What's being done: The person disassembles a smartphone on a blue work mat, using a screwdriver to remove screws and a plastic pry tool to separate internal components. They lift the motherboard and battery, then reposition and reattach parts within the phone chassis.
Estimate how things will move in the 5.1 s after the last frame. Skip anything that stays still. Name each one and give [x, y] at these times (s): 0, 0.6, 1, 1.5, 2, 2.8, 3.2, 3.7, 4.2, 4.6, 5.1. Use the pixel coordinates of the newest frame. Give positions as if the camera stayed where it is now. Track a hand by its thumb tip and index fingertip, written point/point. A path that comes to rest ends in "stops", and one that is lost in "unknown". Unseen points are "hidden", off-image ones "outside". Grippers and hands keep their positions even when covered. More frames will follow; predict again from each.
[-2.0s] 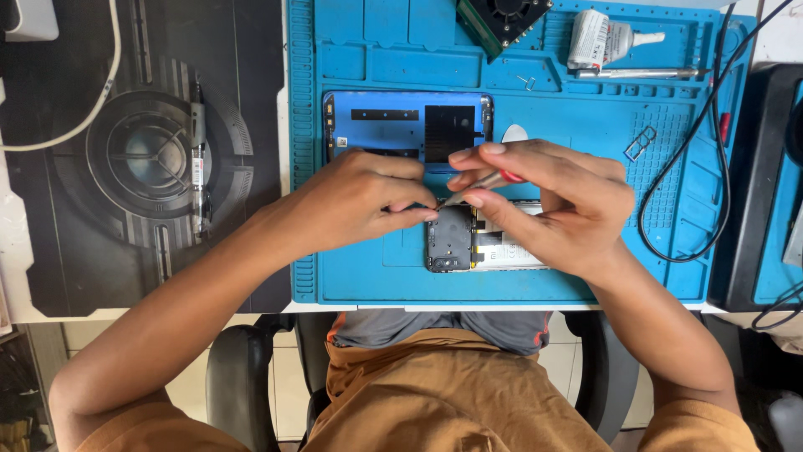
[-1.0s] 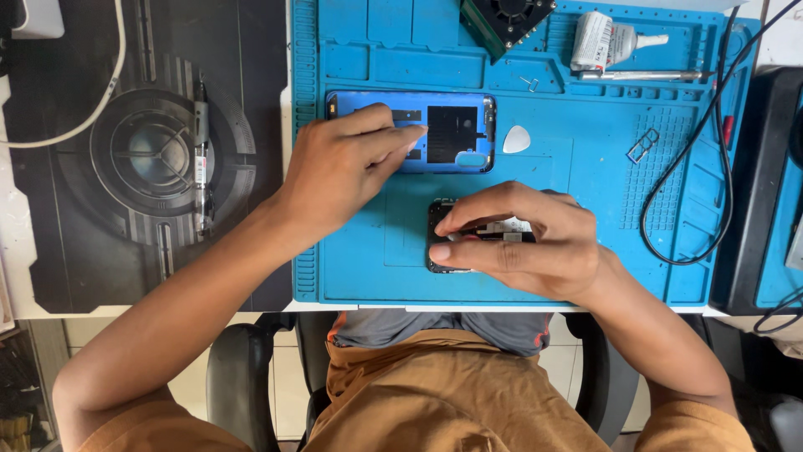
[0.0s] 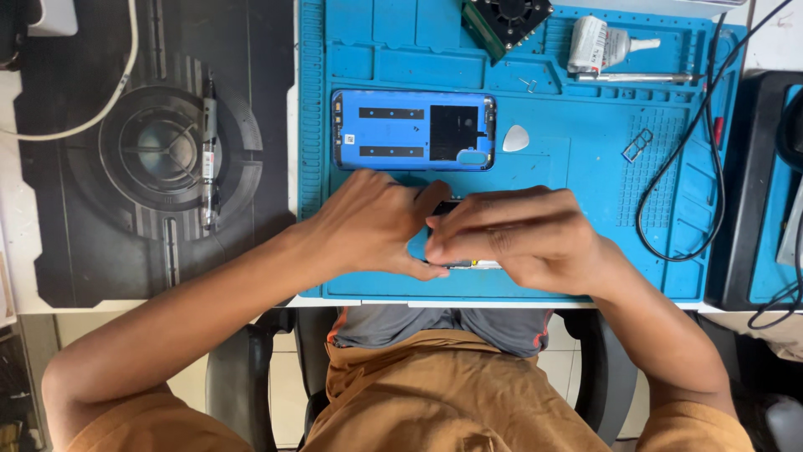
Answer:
silver screwdriver with red cap: hidden hidden hidden hidden [454, 215] [467, 210] [492, 205] [505, 219] hidden hidden hidden
left hand: [437, 275]/[430, 205] [432, 286]/[428, 204] [427, 292]/[432, 195] [428, 261]/[432, 209] [422, 247]/[434, 210] [423, 248]/[418, 214] [431, 228]/[431, 220] [421, 165]/[417, 158] [411, 152]/[421, 129] [438, 281]/[440, 205] [434, 286]/[441, 202]
right hand: [466, 244]/[442, 248] [450, 270]/[432, 239] [459, 228]/[442, 206] [473, 214]/[455, 199] [457, 208]/[451, 183] [451, 222]/[449, 183] [479, 216]/[498, 173] [500, 225]/[524, 188] [471, 266]/[488, 221] [478, 274]/[455, 265] [473, 220]/[482, 203]

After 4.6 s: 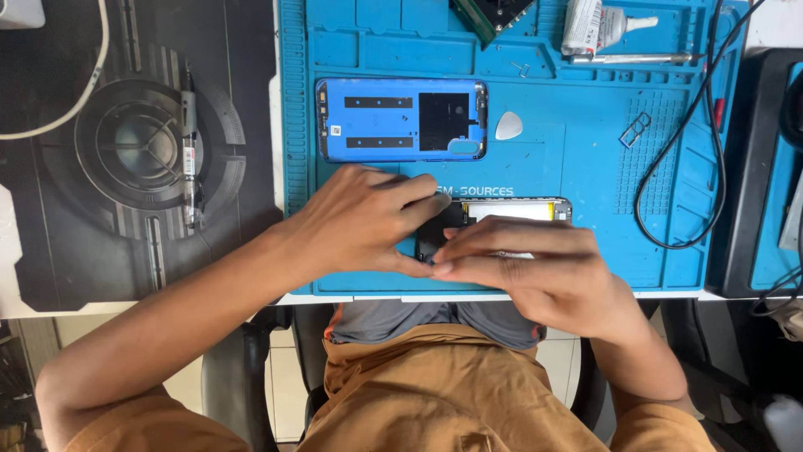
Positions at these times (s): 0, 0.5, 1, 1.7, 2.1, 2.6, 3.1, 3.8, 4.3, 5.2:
silver screwdriver with red cap: hidden hidden [493, 232] [500, 221] [524, 225] [486, 231] [477, 252] [456, 275] hidden hidden
left hand: [434, 278]/[436, 199] [431, 283]/[437, 197] [439, 269]/[440, 212] [441, 262]/[433, 219] [442, 248]/[445, 234] [413, 156]/[411, 141] [411, 146]/[417, 126] [418, 277]/[441, 199] [422, 287]/[449, 198] [426, 291]/[442, 219]
right hand: [475, 274]/[451, 266] [470, 217]/[479, 201] [467, 237]/[487, 204] [486, 220]/[502, 185] [522, 227]/[565, 189] [476, 238]/[494, 205] [447, 264]/[450, 248] [456, 305]/[432, 290] [452, 288]/[426, 277] [453, 278]/[461, 241]

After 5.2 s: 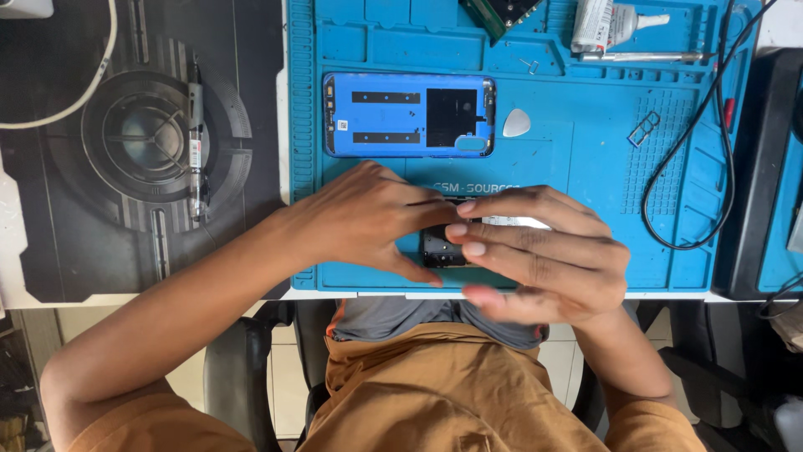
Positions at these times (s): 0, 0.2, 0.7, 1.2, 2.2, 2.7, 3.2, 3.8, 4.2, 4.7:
silver screwdriver with red cap: hidden hidden [479, 234] [501, 228] [451, 257] hidden hidden hidden hidden [481, 244]
left hand: [432, 290]/[449, 218] [441, 270]/[454, 230] [436, 264]/[438, 231] [437, 238]/[431, 229] [411, 275]/[429, 190] [428, 276]/[448, 194] [434, 275]/[438, 207] [419, 282]/[451, 193] [417, 273]/[441, 204] [428, 255]/[428, 233]
right hand: [462, 279]/[471, 242] [490, 239]/[478, 222] [478, 229]/[480, 197] [494, 238]/[533, 199] [420, 278]/[426, 261] [425, 269]/[432, 256] [436, 266]/[431, 250] [450, 275]/[458, 243] [441, 248]/[452, 232] [473, 246]/[494, 217]

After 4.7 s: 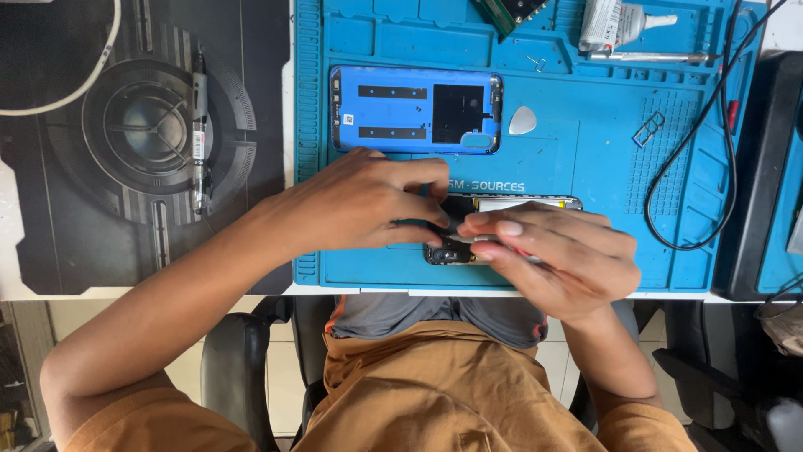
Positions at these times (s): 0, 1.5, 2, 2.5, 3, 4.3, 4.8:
silver screwdriver with red cap: [487, 241] hidden hidden hidden hidden [534, 251] [516, 252]
left hand: [431, 252]/[432, 229] [441, 252]/[459, 162] [439, 264]/[448, 192] [442, 268]/[446, 190] [440, 267]/[446, 192] [440, 190]/[430, 181] [419, 134]/[409, 123]
right hand: [479, 242]/[501, 214] [495, 259]/[501, 251] [483, 261]/[478, 244] [483, 244]/[501, 224] [491, 259]/[512, 237] [528, 257]/[573, 221] [495, 258]/[521, 226]

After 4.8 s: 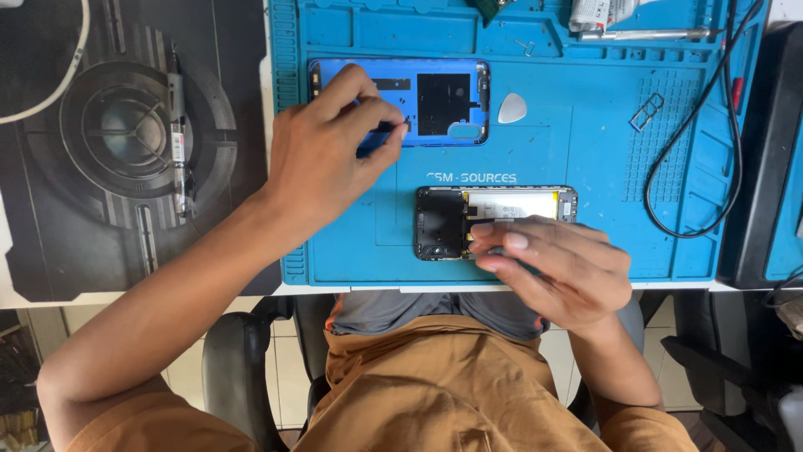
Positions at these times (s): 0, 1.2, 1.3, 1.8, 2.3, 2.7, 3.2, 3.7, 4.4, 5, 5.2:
silver screwdriver with red cap: [504, 252] hidden hidden [487, 265] [518, 265] [551, 246] [483, 263] [460, 288] [462, 280] [474, 265] [477, 264]
left hand: [404, 132]/[393, 121] [426, 277]/[453, 191] [423, 278]/[448, 196] [426, 283]/[453, 212] [443, 269]/[448, 240] [442, 242]/[438, 234] [407, 133]/[411, 117] [393, 108]/[402, 89] [417, 276]/[445, 207] [420, 281]/[444, 222] [421, 289]/[450, 234]
right hand: [484, 258]/[508, 225] [486, 295]/[496, 269] [502, 267]/[498, 266] [502, 255]/[501, 245] [517, 264]/[553, 245] [569, 253]/[645, 229] [481, 259]/[501, 241] [437, 326]/[453, 300] [460, 312]/[483, 281] [488, 258]/[496, 242] [467, 268]/[499, 248]

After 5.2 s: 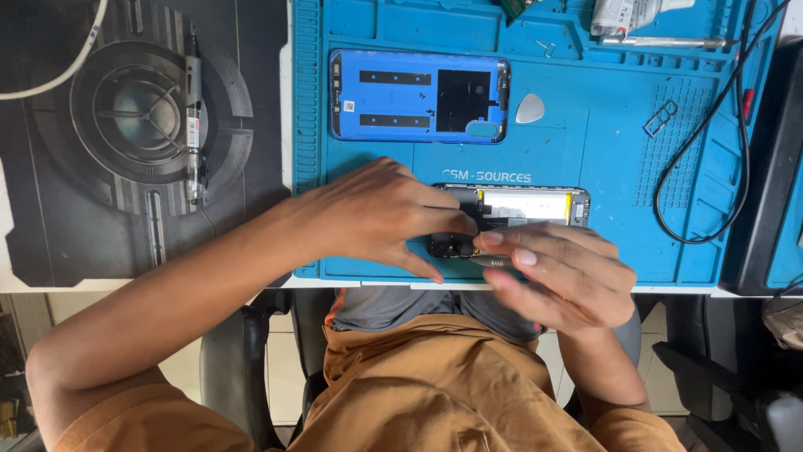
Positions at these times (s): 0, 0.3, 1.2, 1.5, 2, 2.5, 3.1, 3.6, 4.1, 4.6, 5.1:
silver screwdriver with red cap: [498, 262] [527, 253] [474, 276] [455, 284] [448, 283] [449, 280] hidden hidden [471, 254] [503, 254] [483, 254]
left hand: [432, 286]/[464, 231] [444, 278]/[448, 248] [423, 140]/[428, 123] [434, 223]/[454, 154] [423, 267]/[462, 181] [428, 266]/[458, 188] [422, 260]/[460, 184] [416, 269]/[462, 185] [420, 265]/[447, 229] [424, 267]/[439, 250] [422, 267]/[437, 246]
right hand: [487, 265]/[523, 246] [535, 258]/[578, 233] [448, 282]/[475, 267] [434, 314]/[444, 296] [425, 325]/[437, 297] [441, 319]/[440, 290] [461, 271]/[457, 251] [479, 243]/[474, 231] [469, 256]/[491, 231] [502, 254]/[536, 230] [479, 255]/[502, 229]

